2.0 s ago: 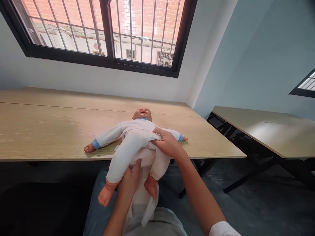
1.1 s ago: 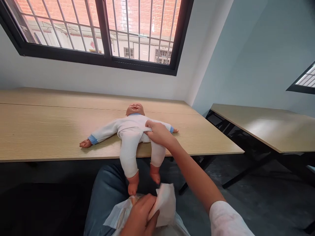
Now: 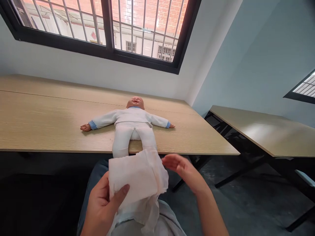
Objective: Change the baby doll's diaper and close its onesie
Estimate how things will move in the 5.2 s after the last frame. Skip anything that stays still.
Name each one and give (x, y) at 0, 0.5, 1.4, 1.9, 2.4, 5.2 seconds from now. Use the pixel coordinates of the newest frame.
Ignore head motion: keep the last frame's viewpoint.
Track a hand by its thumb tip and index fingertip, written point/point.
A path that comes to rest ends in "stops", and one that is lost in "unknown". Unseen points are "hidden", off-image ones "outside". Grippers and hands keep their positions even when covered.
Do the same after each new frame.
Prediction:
white disposable diaper: (139, 187) (145, 181) (151, 189) (176, 192) (176, 193) (132, 141)
left hand: (129, 183)/(124, 167) (134, 176)/(128, 164) (105, 167)/(107, 169) (112, 158)/(112, 150) (138, 135)/(134, 128) unknown
right hand: (176, 167)/(165, 159) (164, 169)/(159, 167) (175, 164)/(171, 161) (189, 169)/(191, 169) (186, 173)/(187, 170) (149, 124)/(153, 125)

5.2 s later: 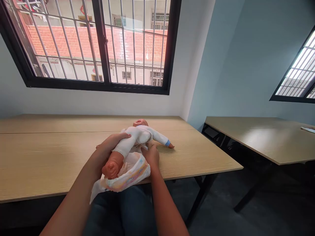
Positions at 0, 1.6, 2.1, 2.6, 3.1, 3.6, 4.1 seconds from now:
white disposable diaper: (129, 170) (134, 186) (138, 189) (139, 190) (143, 187) (125, 194) (124, 193)
right hand: (145, 148)/(150, 148) (149, 145)/(154, 143) (155, 145)/(158, 144) (150, 162)/(153, 157) (150, 162)/(152, 161) (138, 161)/(151, 148) (142, 163)/(152, 146)

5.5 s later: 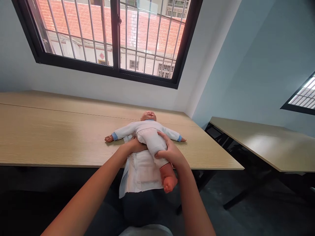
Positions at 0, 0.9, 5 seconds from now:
white disposable diaper: (141, 167) (136, 178) (148, 152)
left hand: (151, 145)/(151, 137) (147, 156)/(141, 138) (166, 141)/(165, 145)
right hand: (156, 154)/(158, 132) (160, 155)/(158, 138) (165, 136)/(166, 139)

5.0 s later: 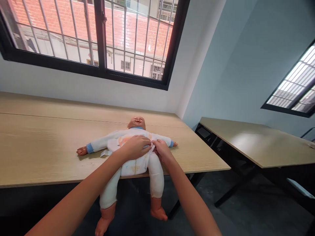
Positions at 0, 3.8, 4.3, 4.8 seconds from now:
left hand: (153, 147)/(153, 150) (152, 145)/(156, 143) (152, 145)/(154, 145) (149, 143)/(149, 146)
right hand: (153, 140)/(154, 143) (152, 146)/(152, 147) (155, 147)/(155, 148) (155, 146)/(157, 148)

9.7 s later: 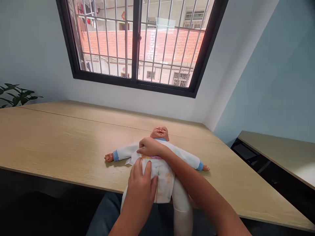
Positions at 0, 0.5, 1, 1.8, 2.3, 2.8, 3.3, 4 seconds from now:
left hand: (153, 174)/(154, 162) (147, 178)/(147, 169) (140, 170)/(142, 176) (133, 161)/(130, 162) (137, 158)/(132, 160) (142, 154)/(138, 147) (146, 152)/(141, 155) (153, 158)/(155, 163)
right hand: (139, 151)/(144, 152) (142, 153)/(140, 150) (137, 160)/(144, 166) (136, 163)/(141, 167) (139, 163)/(143, 166) (145, 162)/(140, 163) (143, 166)/(149, 154) (151, 160)/(147, 151)

